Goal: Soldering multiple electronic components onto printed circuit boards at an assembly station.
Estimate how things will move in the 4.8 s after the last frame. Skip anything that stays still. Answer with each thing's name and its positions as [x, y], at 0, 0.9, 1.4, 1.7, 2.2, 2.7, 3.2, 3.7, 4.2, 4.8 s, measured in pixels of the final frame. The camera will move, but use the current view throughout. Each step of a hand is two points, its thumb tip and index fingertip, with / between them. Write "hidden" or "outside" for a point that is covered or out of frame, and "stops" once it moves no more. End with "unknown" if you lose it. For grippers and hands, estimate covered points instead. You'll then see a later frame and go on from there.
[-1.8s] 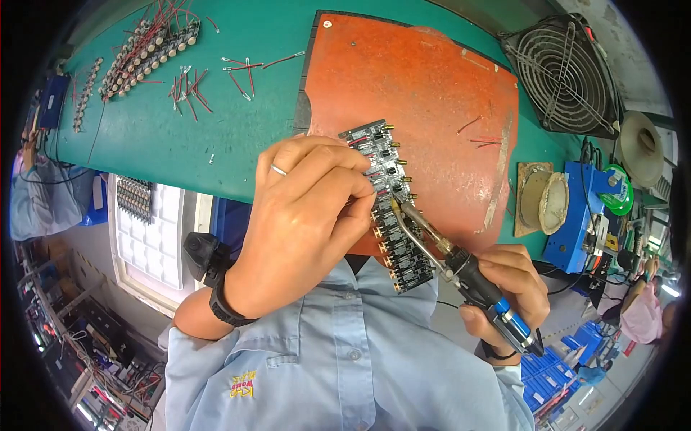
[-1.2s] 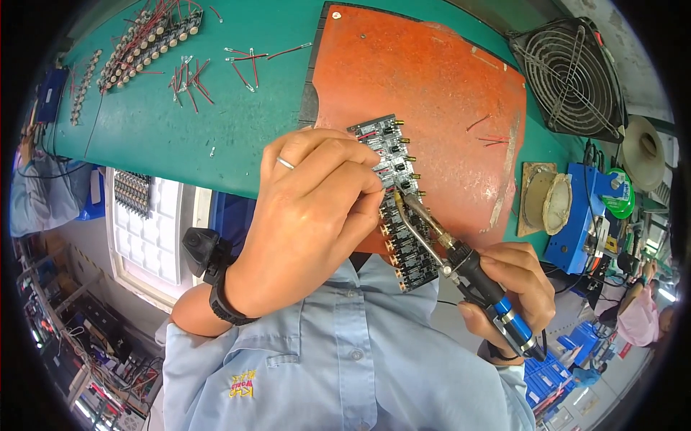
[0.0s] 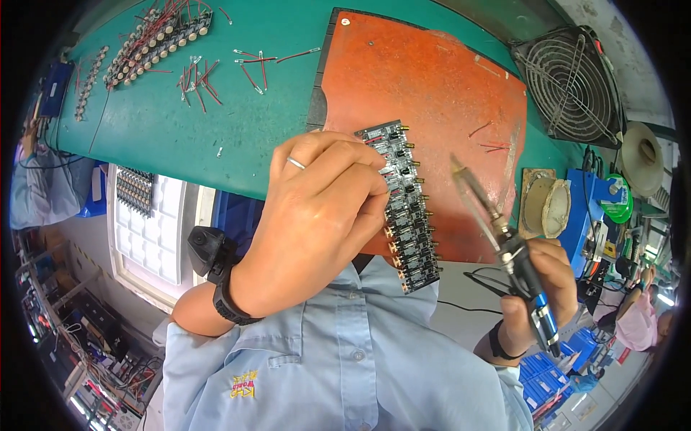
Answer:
black and blue soldering iron: [516, 262] [512, 239] [474, 228] [472, 219] [484, 221] [507, 266] [479, 293] [470, 298] [493, 284] [510, 238]
small LED with red-black leads: [298, 54] [368, 168] [408, 244] [428, 250] [424, 247] hidden hidden hidden [398, 209] [370, 218]
left hand: [366, 196]/[369, 191] [284, 50]/[280, 47] [393, 226]/[395, 211] [409, 251]/[410, 238] [400, 250]/[407, 243] [373, 220]/[378, 215] [374, 216]/[378, 213] [374, 217]/[378, 213] [372, 214]/[378, 209] [272, 111]/[265, 104]
right hand: [487, 304]/[526, 254] [500, 269]/[522, 222] [447, 259]/[469, 197] [432, 251]/[461, 191] [453, 256]/[483, 206] [493, 302]/[521, 246] [457, 328]/[487, 278] [452, 326]/[483, 280] [473, 327]/[506, 272] [503, 271]/[519, 221]

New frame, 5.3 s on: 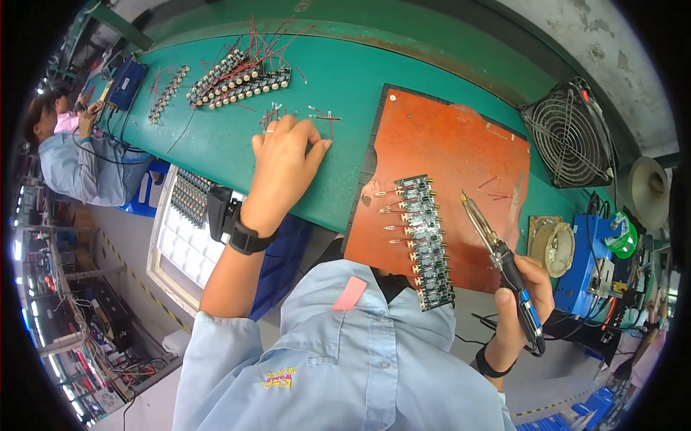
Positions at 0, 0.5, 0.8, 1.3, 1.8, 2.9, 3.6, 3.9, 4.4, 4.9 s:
black and blue soldering iron: [510, 272] [504, 264] [468, 255] [473, 259] [485, 258] [480, 317] [486, 318] [482, 316] [514, 297] [530, 288]
small LED with red-black leads: hidden hidden [422, 274] [431, 279] [439, 284] hidden hidden hidden [418, 251] [409, 244]
left hand: [320, 145]/[313, 144] [364, 228]/[364, 221] [394, 279]/[402, 269] [413, 281]/[418, 273] [421, 286]/[426, 282] [405, 256]/[406, 253] [403, 255]/[407, 253] unknown
right hand: [499, 292]/[518, 259] [489, 291]/[505, 251] [436, 271]/[463, 228] [440, 282]/[470, 248] [456, 288]/[481, 252] [464, 344]/[490, 310] [471, 349]/[500, 309] [465, 346]/[491, 305] [495, 332]/[526, 294] [517, 311]/[539, 279]

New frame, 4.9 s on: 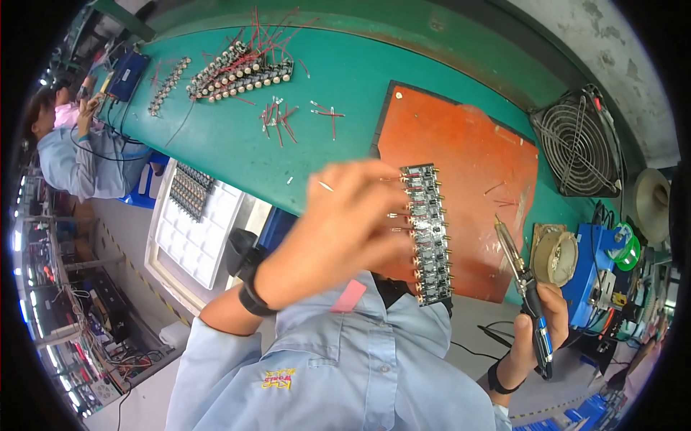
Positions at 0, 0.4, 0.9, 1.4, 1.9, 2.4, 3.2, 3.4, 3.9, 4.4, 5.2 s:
black and blue soldering iron: [531, 297] [531, 293] [525, 299] [478, 271] [472, 273] [484, 273] [489, 328] [481, 328] [476, 330] [495, 329] [514, 292]
small LED with red-black leads: [328, 113] [328, 113] [334, 122] [440, 291] [439, 295] [436, 287] hidden hidden hidden hidden [406, 256]
left hand: [394, 228]/[398, 201] [317, 122]/[316, 114] [320, 130]/[318, 126] [421, 295]/[426, 287] [421, 295]/[427, 289] [417, 287]/[420, 281] [408, 255]/[412, 251] [409, 253]/[412, 252] unknown
right hand: [517, 321]/[540, 288] [519, 316]/[541, 283] [513, 321]/[535, 283] [448, 293]/[478, 250] [443, 296]/[470, 263] [454, 298]/[484, 264] [469, 354]/[500, 317] [461, 350]/[489, 317] [459, 355]/[488, 316] [470, 355]/[506, 317] [499, 318]/[523, 278]

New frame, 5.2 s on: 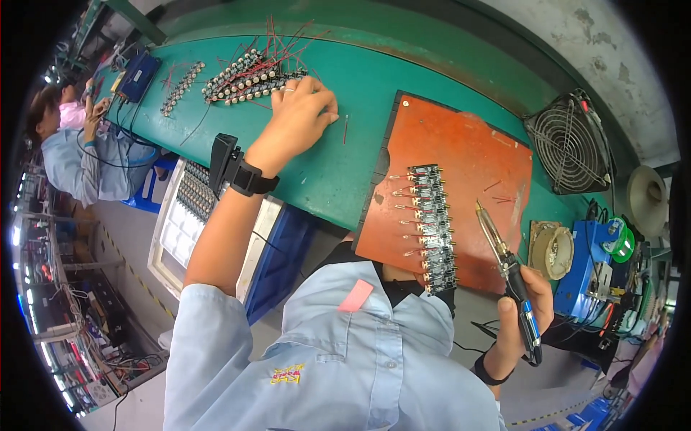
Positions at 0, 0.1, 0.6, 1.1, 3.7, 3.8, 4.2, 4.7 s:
black and blue soldering iron: [515, 282] [513, 282] [501, 267] [480, 274] [484, 331] [483, 331] [531, 307] [518, 283]
small LED with red-black leads: [338, 116] [345, 127] [391, 196] [445, 291] hidden hidden hidden hidden
small LED with red-black leads: [345, 130] [345, 130] [379, 164] [359, 177] stops
left hand: [326, 114]/[328, 107] [325, 118]/[325, 113] [410, 237]/[415, 230] [428, 289]/[432, 283] unknown
right hand: [503, 306]/[523, 270] [503, 305]/[522, 268] [475, 290]/[503, 251] [452, 291]/[477, 260] [466, 353]/[494, 320] [465, 353]/[493, 321] [507, 344]/[540, 308] [503, 310]/[528, 276]

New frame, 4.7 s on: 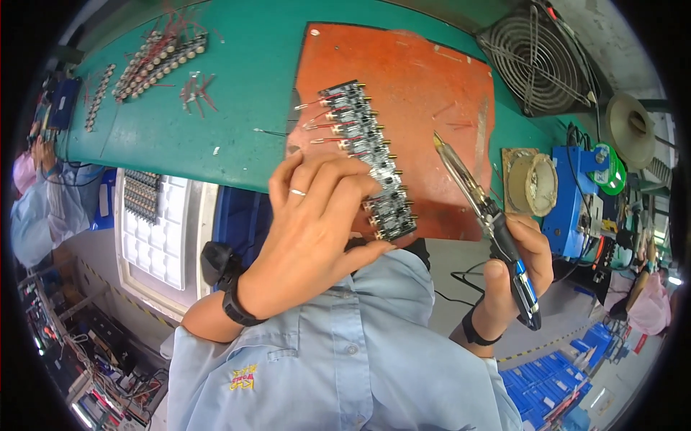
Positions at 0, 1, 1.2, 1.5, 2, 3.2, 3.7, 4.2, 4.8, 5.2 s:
black and blue soldering iron: [499, 232] [470, 223] [441, 219] [436, 223] [459, 229] [471, 283] [462, 294] [474, 292] [501, 239] [509, 230]
small LED with red-black leads: [270, 131] [372, 233] [395, 256] [396, 257] [398, 249] hidden hidden hidden hidden [359, 213]
left hand: [379, 248]/[375, 193] [346, 229]/[343, 220] [377, 265]/[379, 252] [378, 264]/[383, 254] [377, 253]/[378, 247] [369, 218]/[371, 214] [370, 216]/[371, 214] [369, 218]/[371, 214] [378, 241]/[385, 189] [197, 106]/[193, 102]
right hand: [483, 269]/[511, 221] [440, 255]/[464, 200] [408, 256]/[436, 203] [406, 257]/[434, 209] [428, 266]/[458, 217] [451, 309]/[476, 272] [447, 314]/[468, 281] [454, 319]/[480, 277] [487, 278]/[514, 229] [504, 252]/[519, 215]

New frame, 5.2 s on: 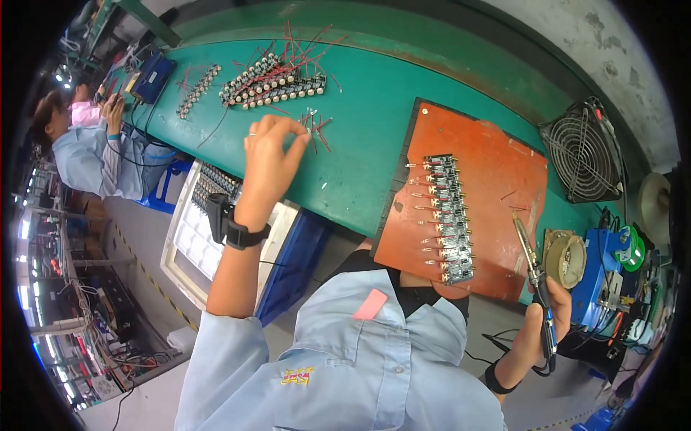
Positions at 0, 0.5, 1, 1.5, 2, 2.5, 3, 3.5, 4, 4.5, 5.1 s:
black and blue soldering iron: [540, 292] [534, 291] [530, 295] [508, 287] [505, 282] [508, 281] [519, 324] [503, 336] [498, 338] [510, 335] [530, 300]
small LED with red-black leads: hidden [348, 135] [362, 140] [471, 299] [472, 299] [468, 297] hidden hidden hidden hidden [439, 277]
left hand: [307, 138]/[304, 134] [333, 145]/[326, 143] [346, 143]/[343, 137] [449, 292]/[442, 284] [456, 298]/[458, 291] [450, 299]/[454, 292] [438, 274]/[442, 271] [439, 274]/[441, 271] [438, 272]/[442, 271] [437, 273]/[442, 271] [399, 215]/[405, 206]
right hand: [533, 308]/[549, 281] [528, 307]/[543, 280] [523, 309]/[541, 279] [486, 301]/[513, 262] [477, 298]/[507, 262] [485, 298]/[511, 264] [499, 354]/[531, 318] [484, 357]/[509, 328] [479, 360]/[507, 328] [493, 365]/[522, 328] [521, 326]/[537, 292]

